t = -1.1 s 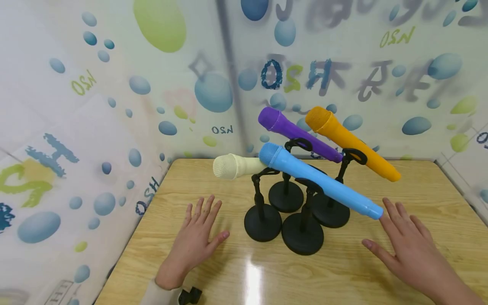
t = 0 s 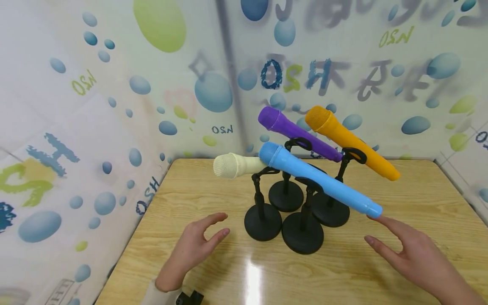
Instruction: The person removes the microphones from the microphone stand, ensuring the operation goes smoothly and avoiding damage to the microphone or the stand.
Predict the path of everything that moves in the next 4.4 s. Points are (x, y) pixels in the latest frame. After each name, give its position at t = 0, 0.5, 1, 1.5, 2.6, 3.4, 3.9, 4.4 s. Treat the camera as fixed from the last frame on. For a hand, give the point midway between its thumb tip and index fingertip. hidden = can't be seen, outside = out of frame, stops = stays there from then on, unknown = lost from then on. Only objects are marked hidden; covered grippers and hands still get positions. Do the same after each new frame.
left hand: (224, 223) (232, 230) (243, 233) (259, 239) (285, 232) (293, 220) (301, 219) (302, 219)
right hand: (365, 228) (365, 228) (365, 218) (364, 208) (346, 197) (339, 192) (334, 189) (334, 191)

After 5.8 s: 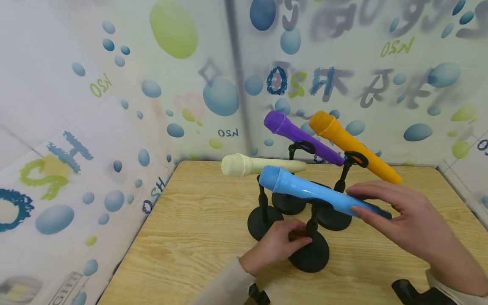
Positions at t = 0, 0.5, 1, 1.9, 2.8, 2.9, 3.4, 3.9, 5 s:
light blue microphone: (323, 195) (323, 200) (321, 201) (321, 204) (322, 206) (321, 206) (320, 206) (319, 206) (311, 204)
black microphone stand: (311, 234) (312, 238) (312, 240) (312, 243) stops
left hand: (308, 236) (309, 239) (309, 242) stops
right hand: (346, 204) (336, 201) (316, 198) (291, 201) (285, 204) (285, 204) (281, 204) (280, 204) (271, 201)

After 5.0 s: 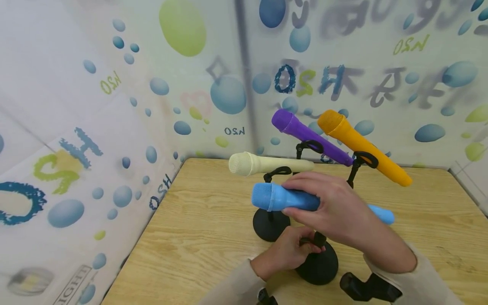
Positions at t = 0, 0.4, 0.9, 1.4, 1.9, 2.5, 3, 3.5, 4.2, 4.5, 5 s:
light blue microphone: (319, 204) (316, 205) (315, 204) (312, 204) (310, 203) (307, 203) (304, 202) (299, 202) (291, 202) (289, 202) (286, 201)
right hand: (278, 200) (276, 200) (274, 200) (270, 200) (268, 199) (265, 198) (261, 198) (257, 198) (249, 196) (246, 196) (244, 195)

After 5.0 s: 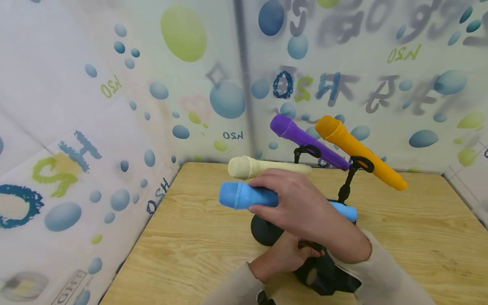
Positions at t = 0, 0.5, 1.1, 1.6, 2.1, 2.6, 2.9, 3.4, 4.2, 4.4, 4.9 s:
light blue microphone: (284, 203) (279, 203) (271, 200) (259, 201) (251, 200) (273, 195) (295, 194) (330, 194) (358, 208) (364, 213) (374, 231)
black microphone stand: (316, 254) (315, 256) (314, 259) (313, 265) (313, 266) (317, 254) (319, 250) stops
left hand: (318, 244) (316, 245) (317, 244) (310, 242) (304, 249) (319, 250) (318, 252) stops
right hand: (243, 198) (239, 197) (231, 195) (218, 200) (209, 198) (229, 191) (251, 185) (290, 180) (330, 184) (338, 188) (351, 200)

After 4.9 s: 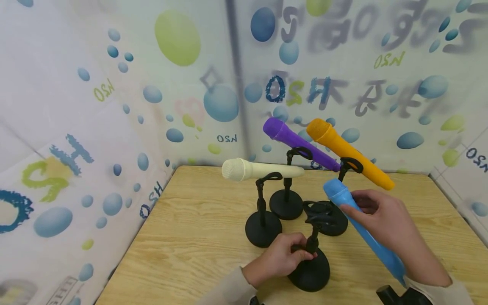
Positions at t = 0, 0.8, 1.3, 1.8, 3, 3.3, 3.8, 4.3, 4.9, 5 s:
light blue microphone: (364, 230) (379, 245) (377, 248) stops
right hand: (343, 200) (365, 213) (365, 216) (367, 218) (367, 221) (373, 221) (374, 215) (355, 222) (327, 231) (321, 236)

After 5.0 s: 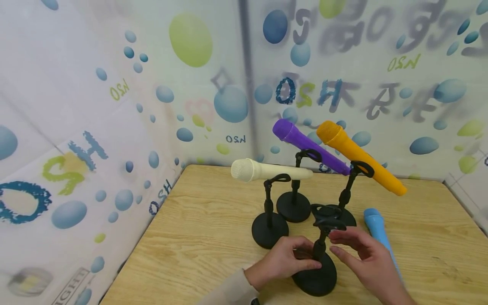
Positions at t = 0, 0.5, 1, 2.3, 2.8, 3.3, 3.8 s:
right hand: (328, 240) (314, 246) (314, 245) (314, 244) (314, 241) (314, 244) (315, 238)

